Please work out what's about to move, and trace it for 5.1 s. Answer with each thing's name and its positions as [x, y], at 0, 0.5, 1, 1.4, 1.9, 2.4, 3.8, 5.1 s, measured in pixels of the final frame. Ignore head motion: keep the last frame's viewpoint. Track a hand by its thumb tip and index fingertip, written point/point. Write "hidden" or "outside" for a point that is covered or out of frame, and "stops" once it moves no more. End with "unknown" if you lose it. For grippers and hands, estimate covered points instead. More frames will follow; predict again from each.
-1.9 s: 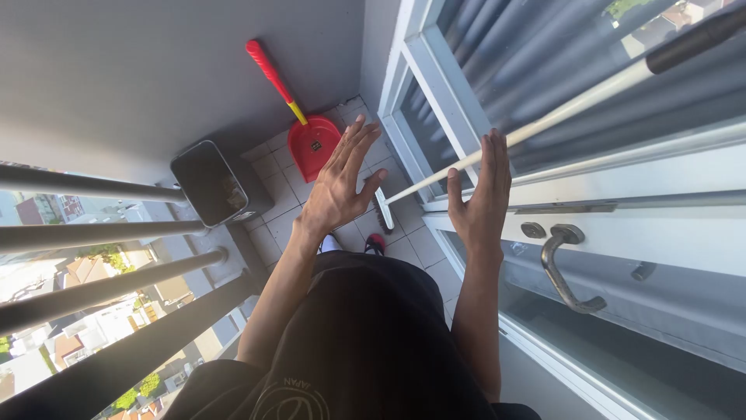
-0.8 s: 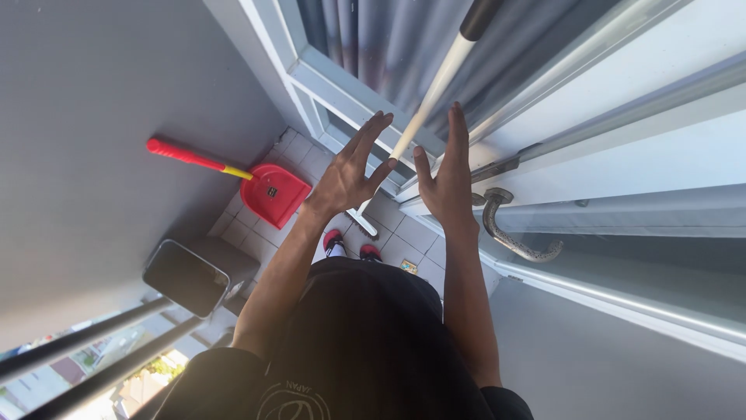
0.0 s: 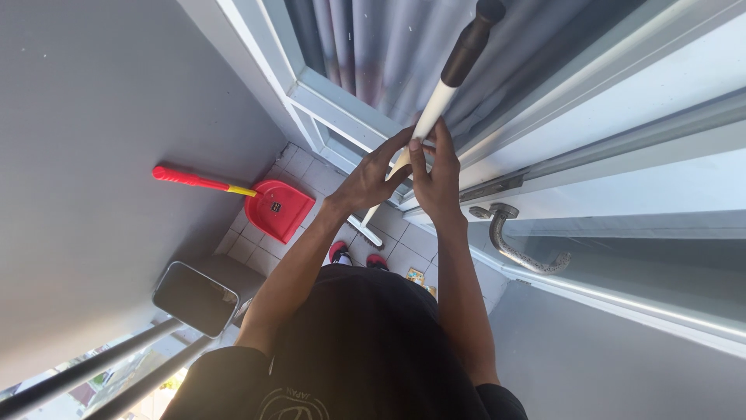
white broom with black grip: [417, 140] [382, 164] [343, 208] [322, 229] [280, 247] [244, 256] [377, 270] outside
left hand: [412, 174]/[411, 125] [382, 195]/[381, 166] [352, 230]/[345, 209] [334, 244]/[323, 225] [300, 262]/[282, 245] [267, 274]/[245, 254] [375, 281]/[389, 270] outside
right hand: [413, 140]/[428, 113] [372, 177]/[377, 160] [333, 229]/[332, 203] [311, 256]/[304, 230] [266, 283]/[256, 257] [223, 296]/[215, 269] [360, 288]/[382, 268] outside

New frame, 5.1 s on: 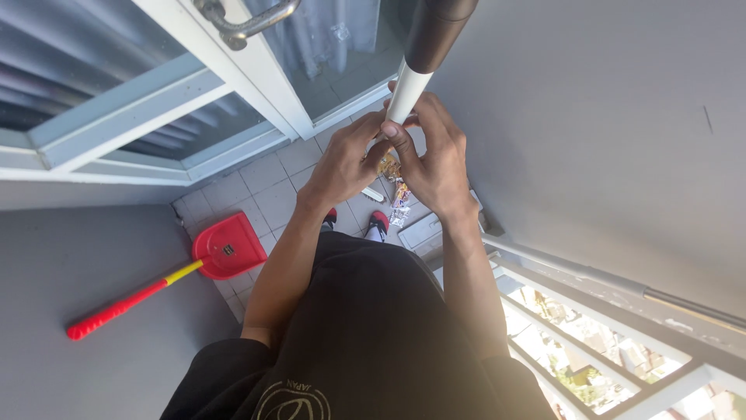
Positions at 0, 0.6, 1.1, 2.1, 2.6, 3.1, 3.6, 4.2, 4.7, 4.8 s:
white broom with black grip: [394, 119] [402, 143] [413, 189] [440, 294] [420, 309] [422, 291] [409, 255] [391, 211] [384, 180] [387, 178]
left hand: [390, 143]/[400, 114] [395, 162]/[416, 145] [401, 201]/[427, 187] [427, 302]/[451, 288] [408, 308]/[435, 297] [417, 300]/[450, 273] [426, 266]/[452, 250] [402, 206]/[426, 189] [397, 172]/[424, 146] [405, 169]/[429, 142]
right hand: [381, 125]/[392, 85] [386, 143]/[407, 121] [397, 187]/[425, 175] [429, 287]/[457, 290] [408, 297]/[435, 299] [411, 268]/[436, 272] [395, 240]/[414, 235] [382, 199]/[396, 199] [379, 176]/[393, 174] [382, 173]/[396, 167]

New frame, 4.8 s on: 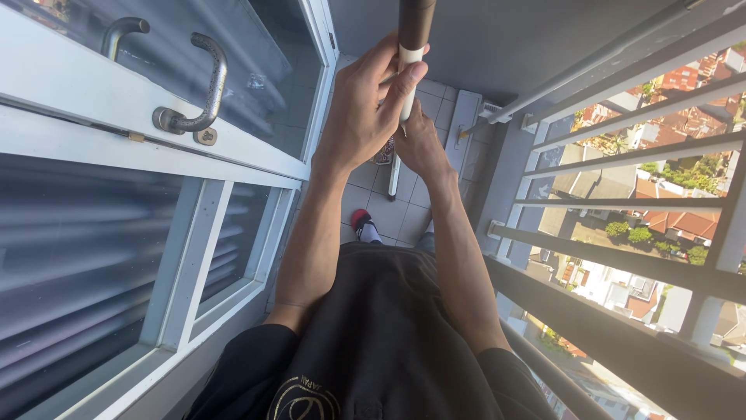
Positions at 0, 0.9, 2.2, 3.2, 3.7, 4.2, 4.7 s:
white broom with black grip: [404, 112] [485, 59] [480, 61] [491, 59] [496, 58] [479, 55] [458, 70]
purple and white snack wrapper: [384, 153] [430, 149] [432, 160] hidden hidden hidden [405, 183]
left hand: [421, 69]/[417, 35] outside outside outside [536, 11]/[522, 1] [514, 4]/outside [496, 2]/outside
right hand: [393, 122]/[399, 109] [448, 80]/[461, 68] [426, 75]/[453, 21] [445, 80]/[456, 42] [445, 88]/[459, 51] [430, 87]/[446, 56] [409, 88]/[425, 45]

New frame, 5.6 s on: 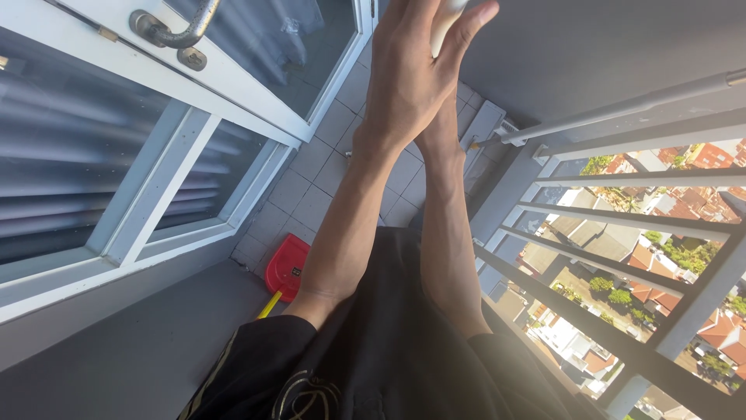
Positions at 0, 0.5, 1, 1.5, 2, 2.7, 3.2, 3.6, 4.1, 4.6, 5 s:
white broom with black grip: [436, 49] [468, 34] [530, 26] [546, 24] [525, 22] outside outside outside outside outside outside
purple and white snack wrapper: [349, 154] [370, 160] [370, 160] [370, 160] [370, 160] hidden hidden hidden hidden hidden hidden
silver foil wrapper: hidden hidden hidden hidden hidden hidden [455, 60] [412, 124] stops
left hand: [484, 12]/outside outside outside outside outside outside outside outside outside outside outside
right hand: [389, 79]/[400, 64] [427, 76]/[450, 43] [496, 55]/[518, 19] [511, 36]/[527, 4] [491, 38]/[498, 23] [473, 17]/outside outside outside outside outside outside

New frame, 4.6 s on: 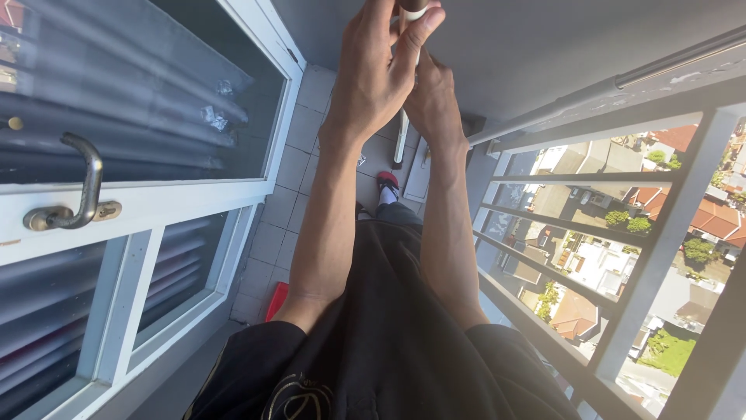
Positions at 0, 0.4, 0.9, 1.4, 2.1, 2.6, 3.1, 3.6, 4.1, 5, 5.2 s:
white broom with black grip: [411, 76] [410, 50] [397, 24] [409, 18] [437, 24] [402, 20] [382, 29] [393, 23] [399, 29] [376, 32] [368, 31]
left hand: [435, 17]/outside outside outside outside outside outside outside outside outside outside outside
right hand: [398, 72]/[403, 43] [392, 55]/[398, 28] [385, 35]/[388, 24] [397, 31]/[401, 17] [419, 32]/[424, 9] [389, 28]/[396, 2] [368, 34]/[375, 15] [378, 42]/[383, 32] [392, 33]/[401, 6] [368, 37]/[374, 6] [363, 38]/[368, 9]

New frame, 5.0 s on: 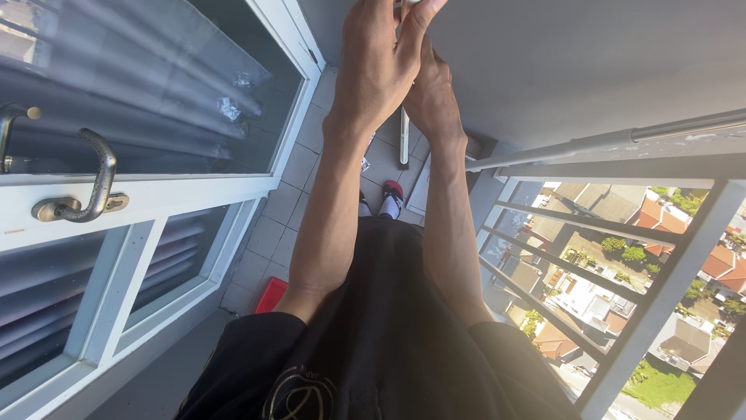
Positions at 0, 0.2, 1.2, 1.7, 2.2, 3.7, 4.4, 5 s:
white broom with black grip: [404, 70] [397, 69] [396, 67] [395, 62] [393, 62] [302, 75] [271, 38] [256, 48]
silver foil wrapper: [365, 165] [365, 165] hidden hidden hidden [307, 170] hidden hidden
left hand: [433, 7]/outside [428, 2]/outside [430, 9]/outside [424, 4]/[413, 6] [419, 4]/outside outside [246, 28]/[248, 22] [229, 25]/[218, 12]
right hand: [394, 67]/[404, 38] [389, 67]/[398, 40] [380, 83]/[385, 79] [393, 70]/[399, 43] [389, 65]/[396, 38] [299, 74]/[301, 53] [281, 93]/[289, 66] [277, 94]/[284, 82]

